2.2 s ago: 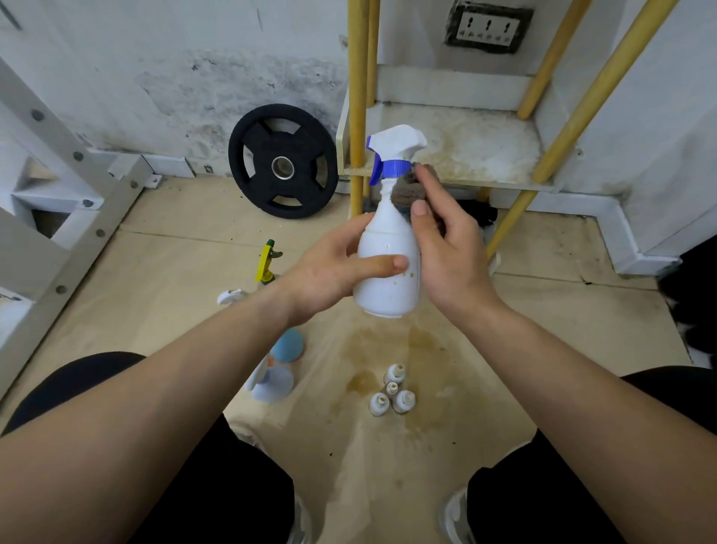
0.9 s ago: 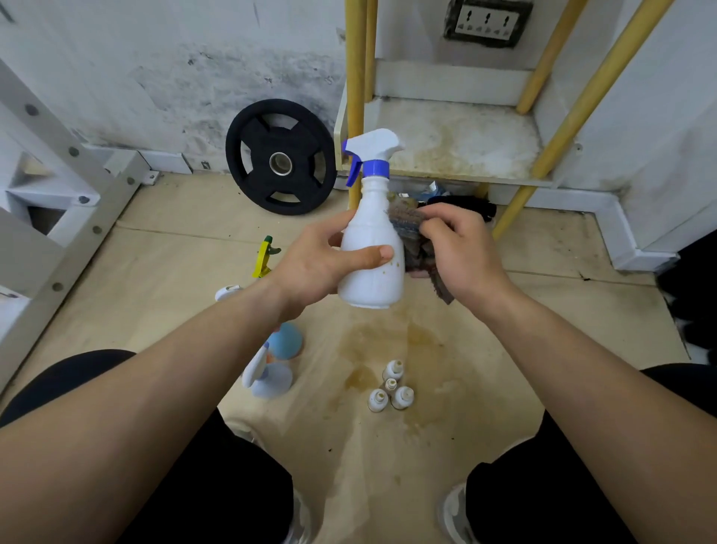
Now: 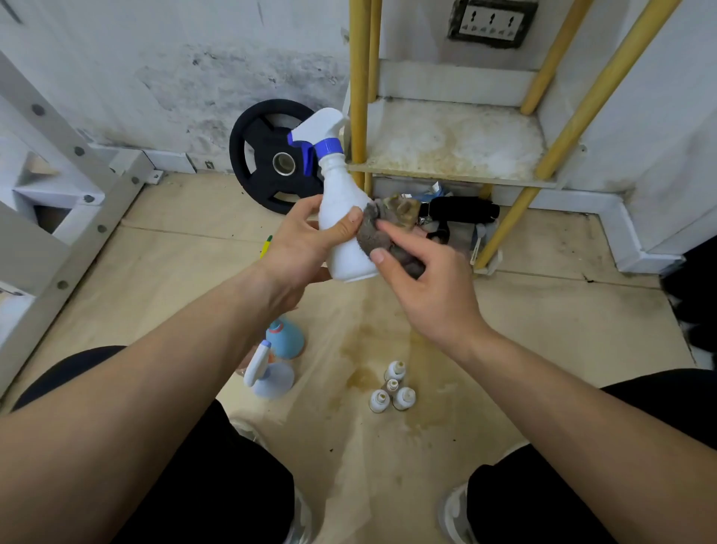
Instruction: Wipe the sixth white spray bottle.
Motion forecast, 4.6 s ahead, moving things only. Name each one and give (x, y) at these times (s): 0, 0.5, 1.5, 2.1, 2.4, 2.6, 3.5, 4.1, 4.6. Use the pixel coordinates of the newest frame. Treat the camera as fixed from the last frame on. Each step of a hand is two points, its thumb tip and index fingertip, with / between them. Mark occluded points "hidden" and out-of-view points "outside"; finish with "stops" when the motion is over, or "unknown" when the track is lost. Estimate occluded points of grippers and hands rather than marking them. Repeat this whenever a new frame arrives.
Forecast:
white spray bottle with blue trigger: (343, 203) (381, 206) (372, 196) (408, 220) (380, 208) (357, 187) (378, 196) (379, 198) (402, 223)
gray-brown cleaning cloth: (388, 241) (422, 226) (396, 210) (438, 190) (414, 228) (396, 258) (428, 234) (422, 208) (424, 195)
left hand: (359, 210)/(347, 204) (379, 233)/(375, 197) (378, 209)/(379, 189) (421, 270)/(393, 210) (393, 238)/(362, 195) (375, 208)/(357, 183) (373, 215)/(379, 218) (371, 219)/(376, 201) (396, 251)/(400, 210)
right hand: (378, 251)/(380, 221) (422, 219)/(415, 197) (394, 231)/(386, 198) (416, 194)/(431, 172) (409, 219)/(401, 206) (390, 256)/(390, 243) (425, 226)/(422, 203) (418, 206)/(411, 178) (416, 210)/(413, 178)

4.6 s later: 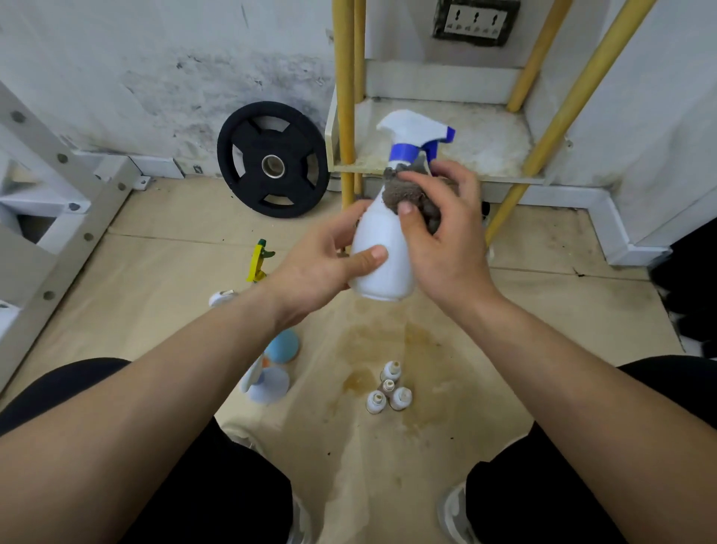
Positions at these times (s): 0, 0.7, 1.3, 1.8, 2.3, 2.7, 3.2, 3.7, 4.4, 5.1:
white spray bottle with blue trigger: (391, 222) (364, 209) (356, 190) (393, 212) (388, 216) (350, 189) (381, 207) (386, 218) (366, 215) (348, 248)
gray-brown cleaning cloth: (412, 194) (393, 240) (401, 271) (431, 223) (425, 201) (398, 221) (424, 217) (414, 204) (410, 211) (378, 224)
left hand: (386, 251)/(390, 210) (365, 241)/(364, 204) (352, 221)/(357, 190) (381, 244)/(391, 187) (388, 261)/(398, 229) (369, 230)/(363, 204) (389, 259)/(375, 198) (387, 270)/(369, 203) (386, 240)/(333, 164) (381, 269)/(365, 213)
right hand: (405, 209)/(402, 177) (385, 247)/(388, 234) (402, 239)/(395, 236) (433, 209)/(426, 200) (424, 208)/(414, 195) (393, 230)/(394, 209) (418, 202)/(418, 196) (406, 202)/(413, 193) (408, 197)/(399, 185) (370, 232)/(360, 207)

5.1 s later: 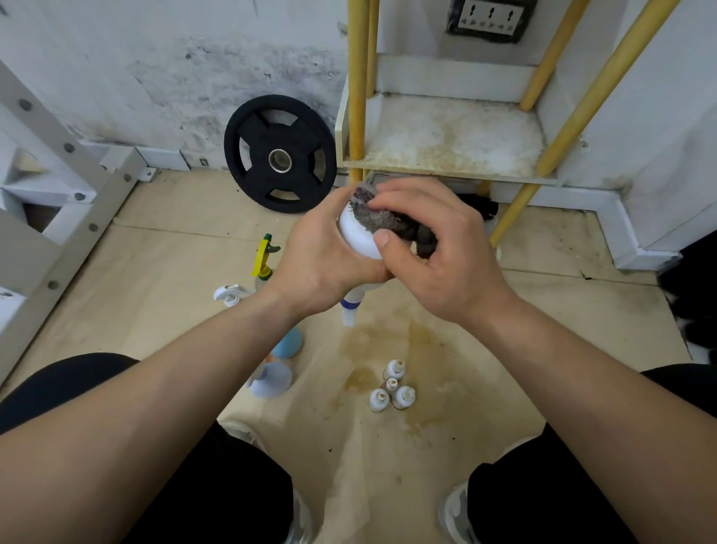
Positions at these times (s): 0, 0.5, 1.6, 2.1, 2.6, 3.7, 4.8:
white spray bottle with blue trigger: (358, 245) (366, 247) (364, 248) (382, 241) (383, 241) (366, 175) (394, 196)
gray-brown cleaning cloth: (391, 221) (416, 228) (408, 230) (423, 267) (430, 248) (401, 207) (432, 224)
left hand: (391, 267)/(377, 210) (410, 267)/(375, 203) (397, 273)/(384, 217) (396, 284)/(372, 208) (381, 285)/(394, 198) (398, 248)/(350, 188) (412, 276)/(369, 195)
right hand: (383, 229)/(373, 203) (413, 195)/(399, 192) (407, 206)/(392, 194) (422, 220)/(403, 234) (433, 216)/(415, 210) (394, 221)/(389, 199) (422, 215)/(430, 193)

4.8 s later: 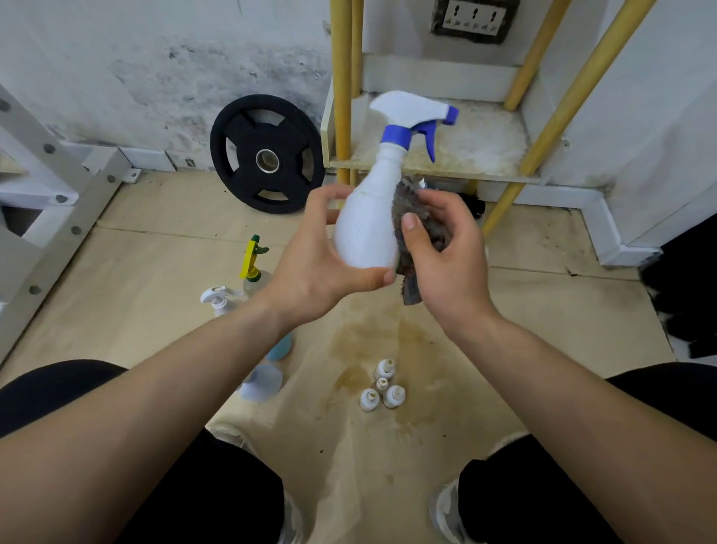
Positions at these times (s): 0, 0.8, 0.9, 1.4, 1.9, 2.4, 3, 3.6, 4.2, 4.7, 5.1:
white spray bottle with blue trigger: (378, 196) (381, 220) (383, 218) (376, 208) (359, 203) (365, 202) (381, 205) (368, 198) (378, 189) (360, 188) (364, 198)
gray-brown cleaning cloth: (416, 224) (416, 211) (418, 209) (413, 215) (396, 213) (392, 196) (408, 178) (397, 211) (416, 198) (381, 198) (374, 204)
left hand: (396, 275)/(354, 196) (373, 263)/(380, 211) (382, 264)/(376, 203) (336, 223)/(354, 203) (356, 214)/(361, 217) (372, 223)/(373, 202) (397, 258)/(383, 207) (390, 245)/(371, 195) (395, 270)/(375, 173) (384, 264)/(361, 176) (390, 269)/(358, 192)
right hand: (406, 215)/(413, 193) (415, 206)/(411, 195) (415, 202)/(414, 192) (404, 204)/(412, 189) (386, 216)/(386, 195) (397, 209)/(394, 170) (410, 192)/(414, 145) (397, 211)/(400, 194) (417, 193)/(409, 166) (378, 209)/(369, 178) (374, 223)/(364, 194)

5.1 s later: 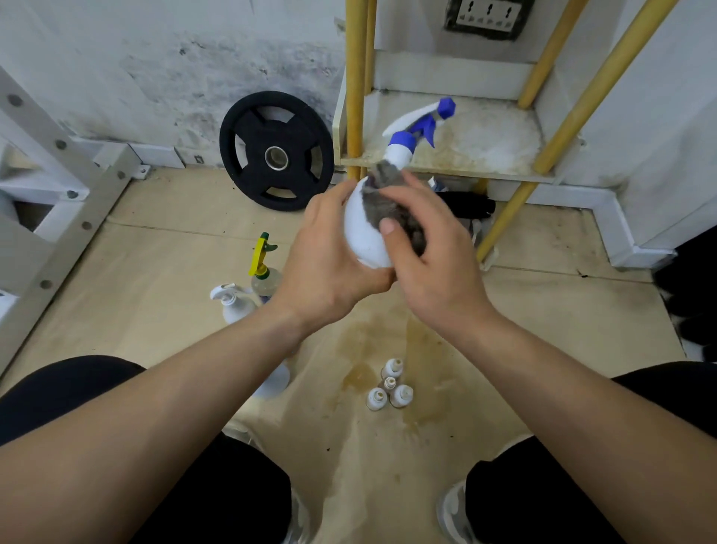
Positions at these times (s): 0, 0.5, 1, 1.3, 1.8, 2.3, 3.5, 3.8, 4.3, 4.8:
white spray bottle with blue trigger: (379, 196) (385, 187) (401, 203) (377, 235) (352, 265) (358, 250) (346, 247) (358, 242) (367, 243) (348, 253)
gray-brown cleaning cloth: (390, 203) (398, 195) (437, 204) (414, 226) (373, 254) (370, 245) (370, 254) (368, 250) (392, 235) (378, 254)
left hand: (404, 269)/(373, 191) (398, 260)/(384, 191) (389, 261)/(379, 209) (332, 179)/(337, 196) (322, 186)/(316, 200) (330, 188)/(324, 206) (316, 183)/(294, 189) (331, 182)/(320, 195) (337, 189)/(327, 203) (326, 206)/(314, 220)
right hand: (390, 222)/(379, 192) (395, 215)/(388, 181) (383, 219)/(432, 178) (377, 259)/(397, 202) (361, 262)/(356, 243) (377, 261)/(364, 231) (371, 277)/(366, 232) (374, 259)/(375, 219) (392, 203)/(400, 211) (375, 230)/(394, 238)

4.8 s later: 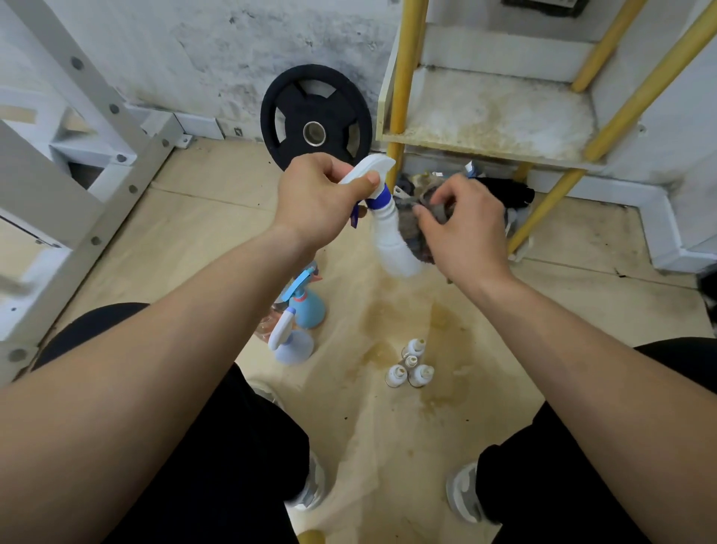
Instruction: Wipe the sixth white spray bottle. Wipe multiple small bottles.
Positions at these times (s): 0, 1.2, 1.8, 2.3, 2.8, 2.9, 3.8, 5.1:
white spray bottle with blue trigger: (388, 225) (331, 259) (337, 266) stops
gray-brown cleaning cloth: (419, 227) (382, 295) (429, 296) (470, 365) (456, 392) (455, 393) (476, 280) (466, 138)
small white bottle: (397, 376) (397, 376) (397, 376) (397, 376) (397, 374) (398, 374) (432, 308) (438, 175)
left hand: (373, 174)/(359, 188) (338, 237)/(320, 242) (411, 308)/(413, 293) (427, 367)/(421, 350) (399, 381)/(397, 365) (401, 378)/(398, 365) (442, 298)/(424, 278) (420, 121)/(433, 130)
right hand: (418, 203)/(437, 211) (379, 286)/(388, 285) (417, 282)/(433, 263) (475, 376)/(467, 355) (461, 405)/(459, 394) (460, 405)/(459, 396) (468, 284)/(465, 245) (475, 138)/(456, 134)

